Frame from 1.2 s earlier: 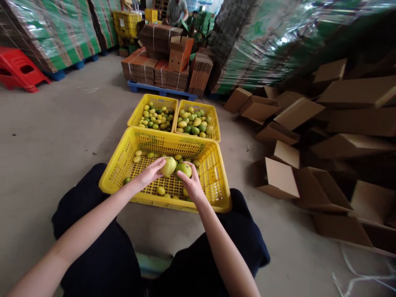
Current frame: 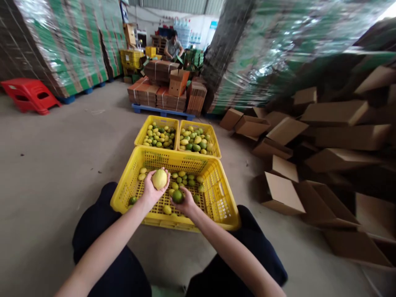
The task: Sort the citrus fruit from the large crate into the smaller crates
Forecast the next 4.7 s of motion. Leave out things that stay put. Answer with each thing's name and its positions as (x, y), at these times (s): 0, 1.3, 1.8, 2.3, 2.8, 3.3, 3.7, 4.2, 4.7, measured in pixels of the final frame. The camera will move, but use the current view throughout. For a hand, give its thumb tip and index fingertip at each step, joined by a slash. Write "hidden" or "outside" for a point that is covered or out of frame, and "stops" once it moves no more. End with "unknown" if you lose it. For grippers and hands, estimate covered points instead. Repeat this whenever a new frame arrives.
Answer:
large yellow lemon: (160, 179) (152, 188) (146, 196) (167, 199) hidden hidden hidden hidden hidden
small yellow-green citrus fruit: hidden (171, 191) (171, 191) (171, 191) (171, 191) (171, 191) (171, 191) (171, 198) (209, 208)
left hand: (157, 170)/(161, 166) (150, 183)/(154, 178) (147, 190)/(149, 187) (167, 187)/(169, 185) (175, 190)/(173, 192) (154, 206)/(154, 209) (157, 211)/(155, 210) (160, 205)/(163, 200) (168, 185)/(168, 183)

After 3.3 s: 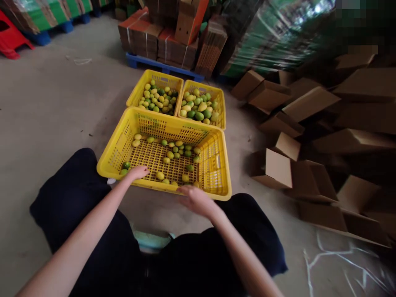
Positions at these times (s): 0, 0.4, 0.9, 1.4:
small yellow-green citrus fruit: (166, 160) (166, 160) (168, 166) (204, 178)
left hand: (149, 172)/(148, 175) (152, 177)/(150, 176) (154, 172)/(158, 168) (165, 154)/(165, 151)
right hand: (178, 196)/(176, 193) (175, 162)/(171, 156) (168, 170)/(166, 162) (201, 180)/(201, 170)

